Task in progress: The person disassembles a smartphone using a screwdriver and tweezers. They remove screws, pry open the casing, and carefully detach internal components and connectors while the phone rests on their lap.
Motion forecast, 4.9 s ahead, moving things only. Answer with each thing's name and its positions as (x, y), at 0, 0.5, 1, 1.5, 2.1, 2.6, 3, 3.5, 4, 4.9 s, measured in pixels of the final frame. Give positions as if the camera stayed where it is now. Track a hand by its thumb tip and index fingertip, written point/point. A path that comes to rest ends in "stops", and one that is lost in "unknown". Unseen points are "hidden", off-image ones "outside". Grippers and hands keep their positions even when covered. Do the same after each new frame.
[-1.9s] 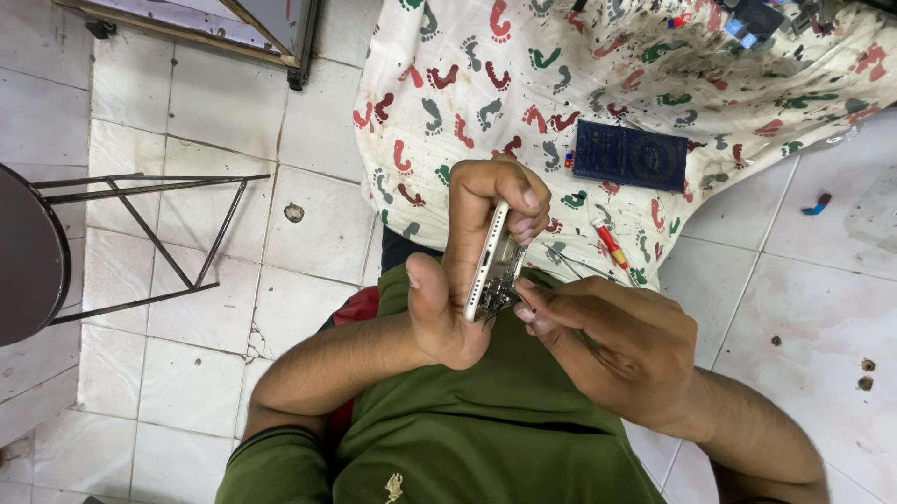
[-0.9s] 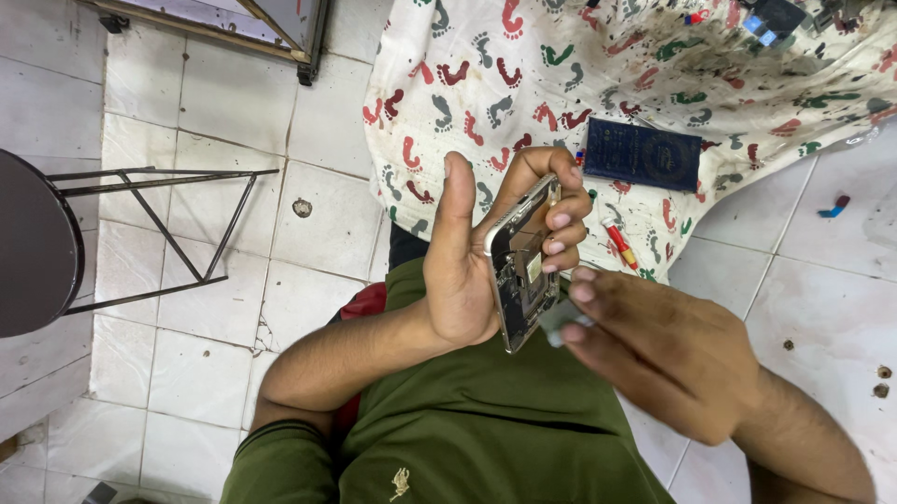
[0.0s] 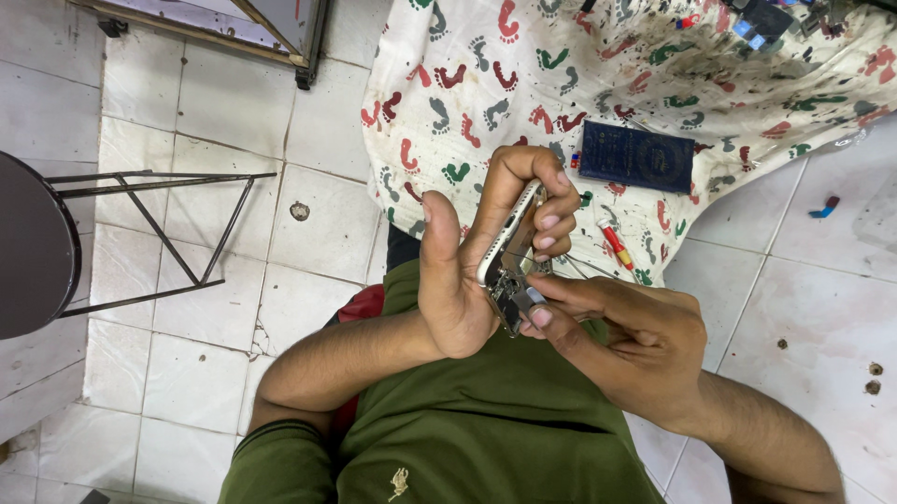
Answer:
opened white smartphone: (512, 258) (516, 259) (518, 263) (511, 259) (514, 260) (511, 258) (510, 258) (514, 258) (511, 284) (511, 265)
left hand: (414, 194)/(549, 213) (421, 209)/(553, 219) (432, 179)/(558, 209) (400, 207)/(541, 212) (411, 230)/(549, 214) (413, 210)/(544, 208) (412, 202)/(542, 210) (414, 212)/(550, 212) (415, 304)/(548, 220) (420, 175)/(536, 211)
right hand: (547, 317)/(546, 275) (539, 316)/(539, 303) (538, 316)/(545, 319) (545, 324)/(549, 290) (543, 316)/(547, 281) (538, 310)/(539, 306) (555, 318)/(549, 317) (548, 316)/(554, 283) (544, 316)/(543, 291) (553, 333)/(561, 309)

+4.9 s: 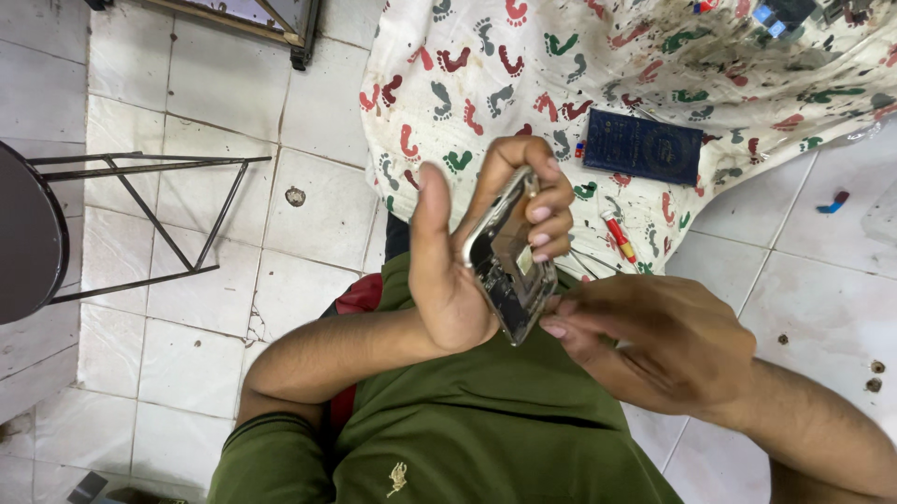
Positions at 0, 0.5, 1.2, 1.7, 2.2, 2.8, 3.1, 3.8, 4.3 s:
opened white smartphone: (510, 259) (482, 279) (483, 307) (490, 286) (518, 284) (474, 323) (473, 338) (482, 300) (494, 266)
small flat metal pry blade: (519, 295) (514, 298) (511, 300) (514, 306) (517, 313) (518, 314) (513, 317) hidden hidden
left hand: (416, 167)/(536, 204) (350, 302)/(494, 228) (372, 378)/(494, 252) (373, 303)/(504, 232) (468, 151)/(575, 210) (339, 391)/(475, 268) (350, 424)/(480, 287) (355, 336)/(496, 236) (393, 209)/(523, 212)
right hand: (552, 328)/(561, 304) (531, 321)/(530, 288) (531, 321)/(527, 295) (526, 329)/(531, 313) (534, 340)/(533, 317) (536, 337)/(538, 308) (527, 338)/(532, 311) (525, 328)/(527, 312) (530, 310)/(536, 308)

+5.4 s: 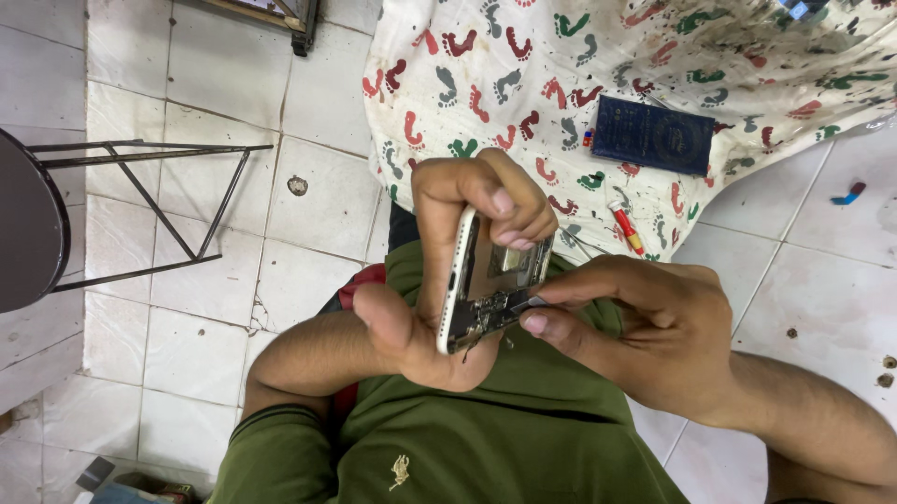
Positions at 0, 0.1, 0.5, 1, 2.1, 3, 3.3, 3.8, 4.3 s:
opened white smartphone: (491, 277) (489, 290) (494, 300) (502, 301) (519, 256) (541, 270) (533, 258) stops
small flat metal pry blade: (533, 301) (528, 301) (528, 299) (525, 297) (542, 296) (557, 294) (563, 293) (545, 291) hidden
left hand: (352, 290)/(502, 218) (349, 323)/(495, 227) (363, 358)/(497, 236) (399, 358)/(520, 237) (419, 212)/(554, 200) (491, 149)/(599, 195) (459, 170)/(579, 204) (447, 224)/(578, 204) (447, 240)/(575, 205)
right hand: (546, 325)/(554, 294) (542, 323)/(547, 294) (543, 319)/(544, 290) (539, 315)/(544, 297) (552, 317)/(559, 289) (568, 324)/(566, 318) (570, 313)/(573, 281) (555, 309)/(548, 286) (555, 307)/(548, 282)

